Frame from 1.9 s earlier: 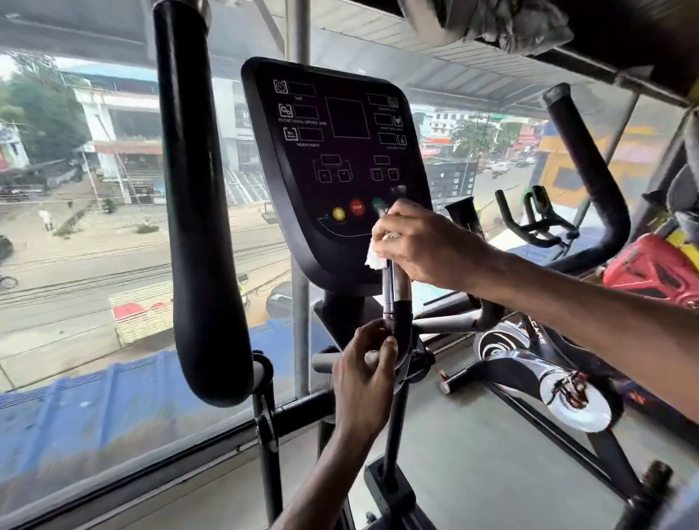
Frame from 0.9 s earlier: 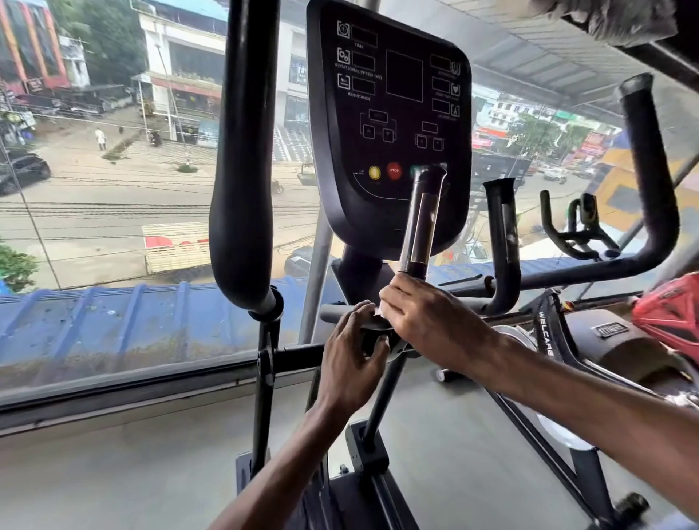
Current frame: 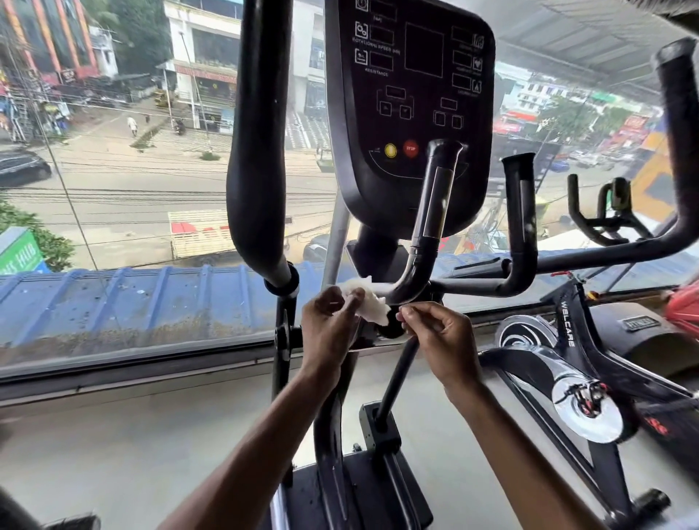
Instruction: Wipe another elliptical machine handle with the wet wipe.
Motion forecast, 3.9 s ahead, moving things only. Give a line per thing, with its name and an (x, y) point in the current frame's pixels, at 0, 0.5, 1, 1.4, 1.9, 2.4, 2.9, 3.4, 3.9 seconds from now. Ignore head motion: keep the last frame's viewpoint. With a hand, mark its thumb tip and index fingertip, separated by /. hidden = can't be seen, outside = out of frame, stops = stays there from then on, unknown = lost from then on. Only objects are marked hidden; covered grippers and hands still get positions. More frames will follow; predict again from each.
white wet wipe: (367, 302) (387, 285) (382, 286) (378, 282) (360, 280) (351, 279) (344, 280) (337, 278) (349, 278)
left hand: (359, 288)/(359, 301) (380, 303)/(382, 285) (374, 303)/(377, 289) (365, 295)/(368, 281) (353, 290)/(356, 280) (347, 290)/(349, 282) (338, 286)/(341, 279) (333, 284)/(339, 290) (346, 280)/(354, 283)
right hand: (404, 312)/(400, 314) (408, 307)/(407, 301) (413, 298)/(405, 296) (412, 298)/(406, 294) (409, 297)/(408, 295) (401, 299)/(408, 297) (377, 298)/(389, 303) stops

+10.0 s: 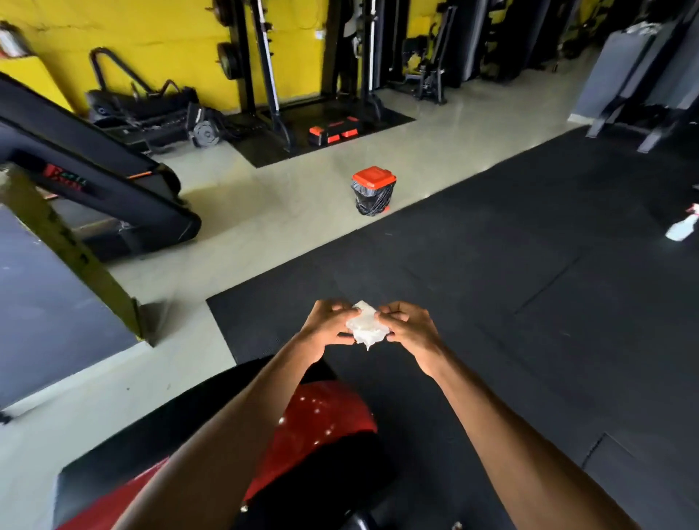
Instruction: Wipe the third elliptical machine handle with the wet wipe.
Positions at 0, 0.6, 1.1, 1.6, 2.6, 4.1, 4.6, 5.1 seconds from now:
white wet wipe: (367, 326) (367, 249) (253, 225) (112, 242) outside hidden hidden hidden
left hand: (359, 309)/(360, 309) (356, 240)/(356, 243) (249, 224)/(251, 225) (98, 238)/(102, 244) outside unknown
right hand: (380, 316)/(383, 315) (370, 243)/(371, 237) (252, 221)/(254, 221) (99, 239)/(103, 246) outside unknown

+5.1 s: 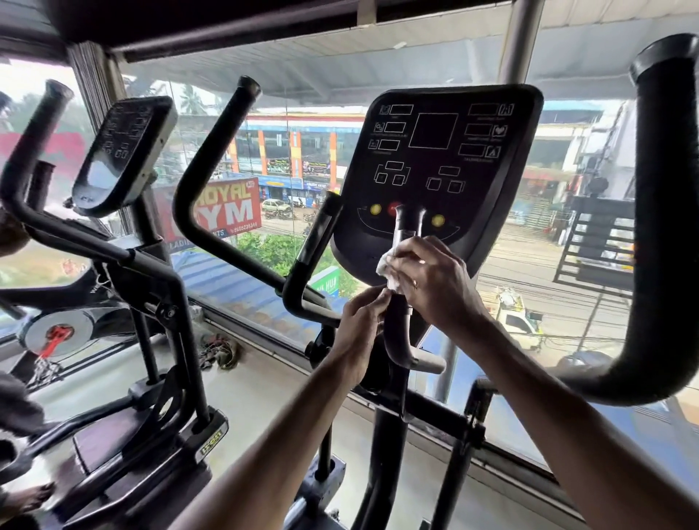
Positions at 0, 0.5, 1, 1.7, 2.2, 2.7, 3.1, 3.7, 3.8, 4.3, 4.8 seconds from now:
white wet wipe: (389, 269) (391, 243) (396, 218) (399, 275) (406, 208) (399, 201) (395, 208) (381, 305) (385, 288) (391, 319) (398, 351)
left hand: (390, 294)/(405, 294) (387, 289)/(402, 297) (385, 288)/(401, 295) (385, 297)/(404, 297) (408, 272)/(412, 273) (403, 273)/(412, 274) (395, 273)/(406, 272) (375, 270)/(393, 278) (382, 274)/(394, 283) (397, 290)/(402, 289) (407, 304)/(408, 305)
right hand: (391, 260)/(390, 256) (395, 239)/(395, 232) (395, 219)/(398, 217) (403, 270)/(400, 263) (411, 205)/(411, 207) (407, 189)/(406, 203) (395, 203)/(399, 205) (393, 298)/(393, 299) (395, 284)/(394, 287) (392, 328)/(389, 326) (400, 353)/(402, 357)

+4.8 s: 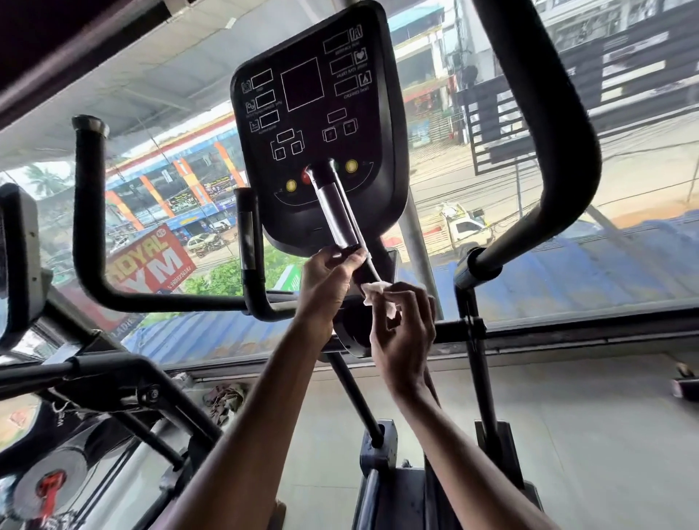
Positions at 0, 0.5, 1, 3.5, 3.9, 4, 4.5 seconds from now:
white wet wipe: (377, 295) (390, 315) (397, 305) hidden hidden hidden (389, 285)
right hand: (380, 296)/(383, 298) (400, 300)/(394, 306) (405, 297)/(398, 301) unknown

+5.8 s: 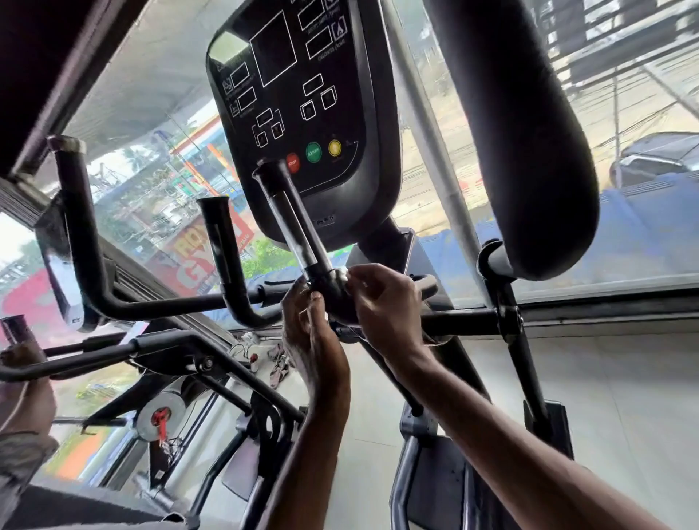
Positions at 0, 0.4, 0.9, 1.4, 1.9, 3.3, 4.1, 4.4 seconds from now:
white wet wipe: (345, 276) (329, 246) (309, 208) (285, 162) (298, 192) (380, 291) (390, 287) hidden

